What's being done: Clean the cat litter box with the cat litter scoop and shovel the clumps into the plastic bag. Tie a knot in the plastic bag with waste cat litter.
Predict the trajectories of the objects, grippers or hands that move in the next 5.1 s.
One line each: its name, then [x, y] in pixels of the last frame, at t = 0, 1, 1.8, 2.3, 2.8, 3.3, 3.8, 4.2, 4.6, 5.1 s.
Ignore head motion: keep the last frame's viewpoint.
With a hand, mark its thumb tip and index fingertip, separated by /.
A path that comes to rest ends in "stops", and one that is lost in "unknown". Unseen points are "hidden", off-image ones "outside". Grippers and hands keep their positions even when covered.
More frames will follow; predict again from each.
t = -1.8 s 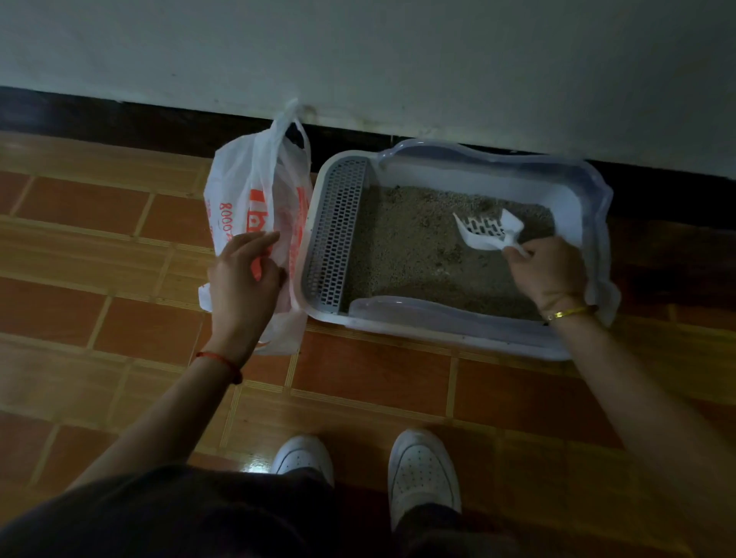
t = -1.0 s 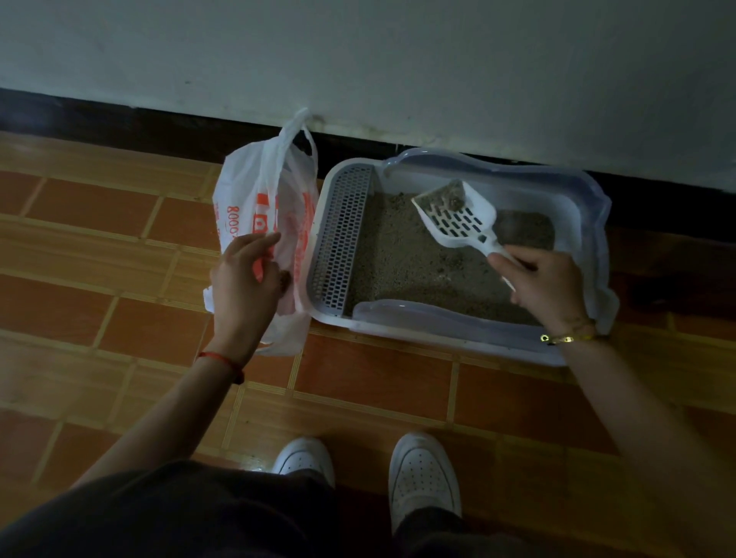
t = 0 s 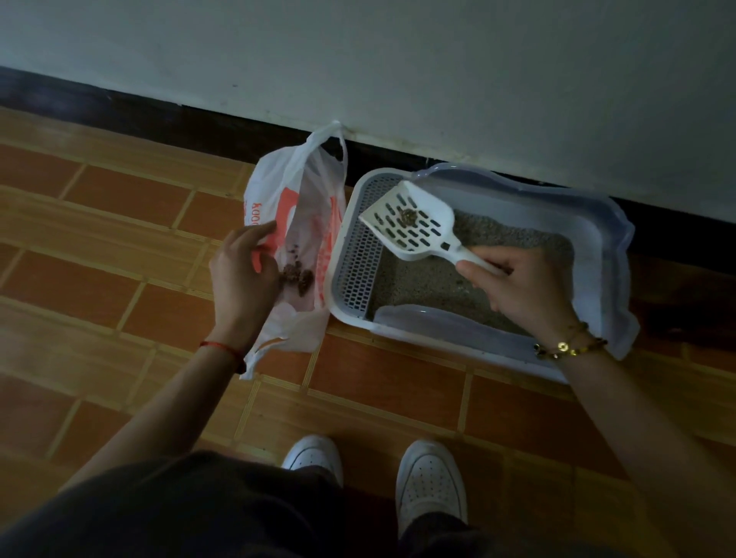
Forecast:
white slotted litter scoop: [419, 227] [249, 234] [388, 220] [511, 278] [457, 275] stops
white plastic bag with red print: [294, 239] [274, 249] [286, 236] [295, 238] [294, 238] [288, 240] [283, 244] [277, 244] [256, 241] [158, 199]
left hand: [262, 249]/[270, 221] [223, 256]/[220, 224] [254, 251]/[262, 228] [280, 257]/[285, 229] [273, 262]/[283, 238] [255, 304]/[266, 286] [275, 366]/[280, 331] [256, 344]/[262, 332] [185, 253]/[191, 240] [17, 79]/[5, 46]
right hand: [461, 263]/[456, 251] [339, 240]/[331, 230] [447, 265]/[451, 252] [529, 305]/[542, 295] [491, 252]/[501, 240] [344, 176]/[339, 159] [327, 139]/[330, 129] [319, 135]/[326, 141] [279, 138]/[300, 151] outside/[100, 0]

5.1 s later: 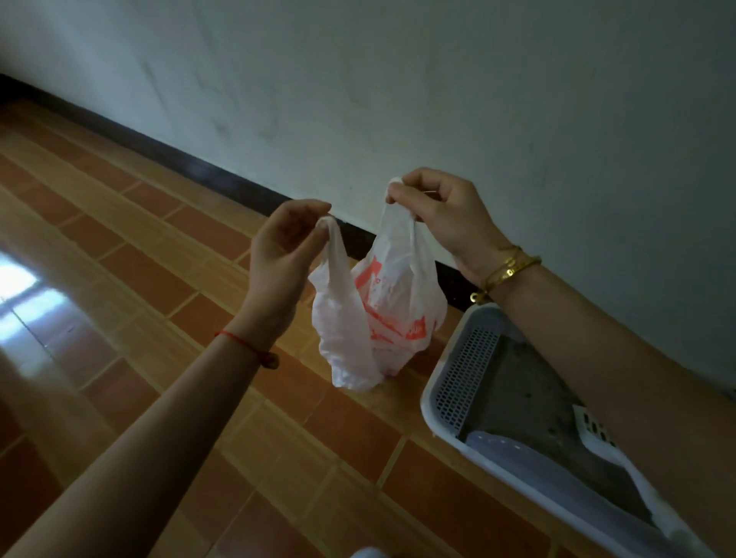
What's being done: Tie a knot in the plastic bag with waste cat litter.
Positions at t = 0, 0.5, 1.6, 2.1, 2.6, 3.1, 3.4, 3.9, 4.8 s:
white plastic bag with red print: [377, 308] [362, 310] [362, 368] [368, 369] [363, 366] [370, 354] [370, 359] [375, 359] [384, 259]
left hand: [327, 227]/[331, 212] [321, 211]/[337, 218] [371, 278]/[380, 284] [370, 284]/[383, 276] [357, 276]/[379, 293] [324, 276]/[343, 284] [304, 300]/[321, 305] [299, 310]/[315, 316] [369, 203]/[378, 201]
right hand: [392, 186]/[387, 198] [403, 196]/[381, 173] [365, 286]/[372, 269] [386, 272]/[378, 276] [362, 274]/[380, 287] [411, 290]/[414, 308] [432, 312]/[430, 321] [456, 318]/[456, 329] [394, 207]/[403, 223]

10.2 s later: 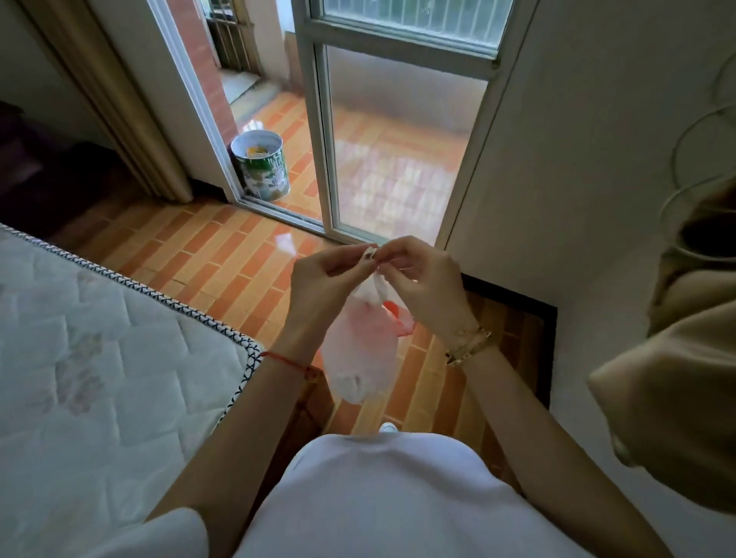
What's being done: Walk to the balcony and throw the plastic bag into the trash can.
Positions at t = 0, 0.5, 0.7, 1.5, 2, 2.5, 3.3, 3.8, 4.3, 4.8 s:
white plastic bag with red print: [362, 343] [364, 231] [345, 210] [255, 126] [239, 102] [234, 82] [243, 98] [249, 126] [254, 137] [254, 137]
left hand: [374, 262]/[369, 246] [359, 154]/[355, 144] [336, 126]/[333, 116] [233, 49]/[231, 47] [215, 24]/[214, 16] [213, 18]/[213, 10] [225, 49]/[226, 50] [237, 90]/[238, 91] [236, 96]/[237, 97] [224, 55]/[227, 55]
right hand: [379, 264]/[376, 252] [366, 154]/[364, 150] [342, 125]/[342, 121] [235, 48]/[237, 50] [216, 26]/[221, 30] [215, 19]/[217, 20] [227, 47]/[228, 50] [240, 87]/[240, 91] [252, 97]/[250, 100] [247, 59]/[248, 61]

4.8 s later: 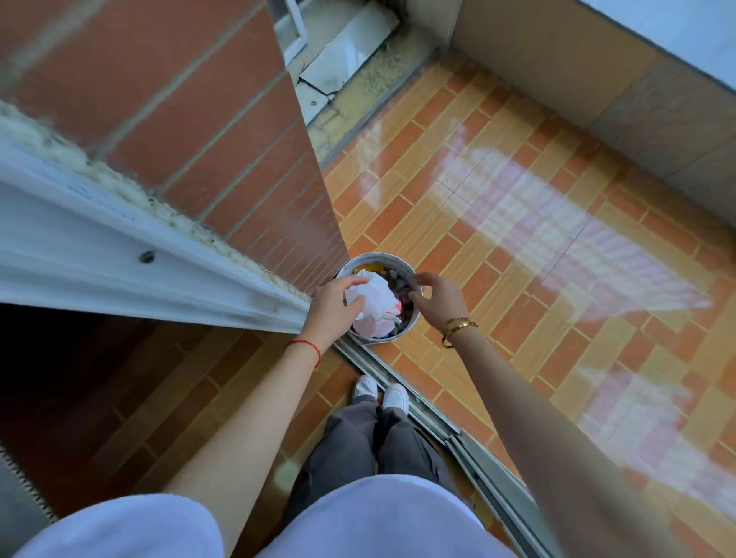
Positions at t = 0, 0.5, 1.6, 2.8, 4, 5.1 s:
left hand: [362, 296]/[368, 280] [383, 326]/[396, 301] outside outside unknown
right hand: [414, 293]/[414, 278] [450, 322]/[455, 299] outside outside unknown

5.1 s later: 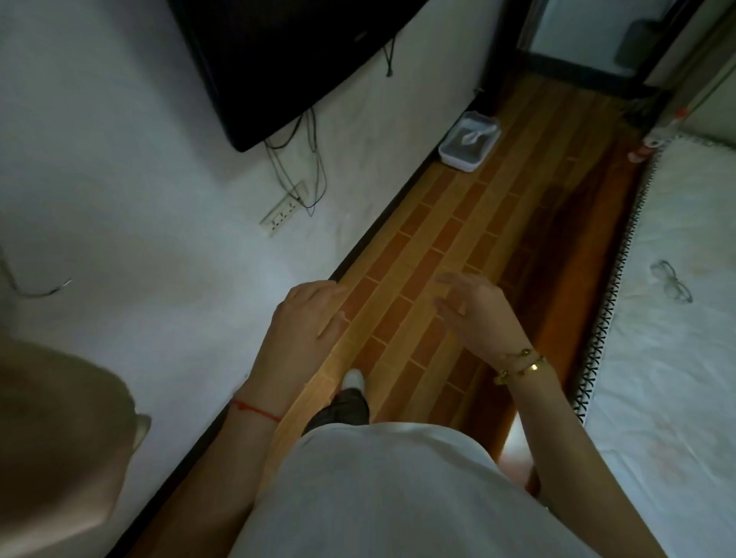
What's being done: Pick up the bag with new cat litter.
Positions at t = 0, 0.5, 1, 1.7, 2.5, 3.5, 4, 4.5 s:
left hand: [339, 311]/[342, 290] [424, 166]/[430, 153] [506, 97]/[515, 88] [605, 18]/[611, 11] outside outside outside outside
right hand: [432, 299]/[435, 277] [487, 181]/[492, 170] [556, 121]/[562, 117] [653, 30]/[655, 28] outside outside outside outside

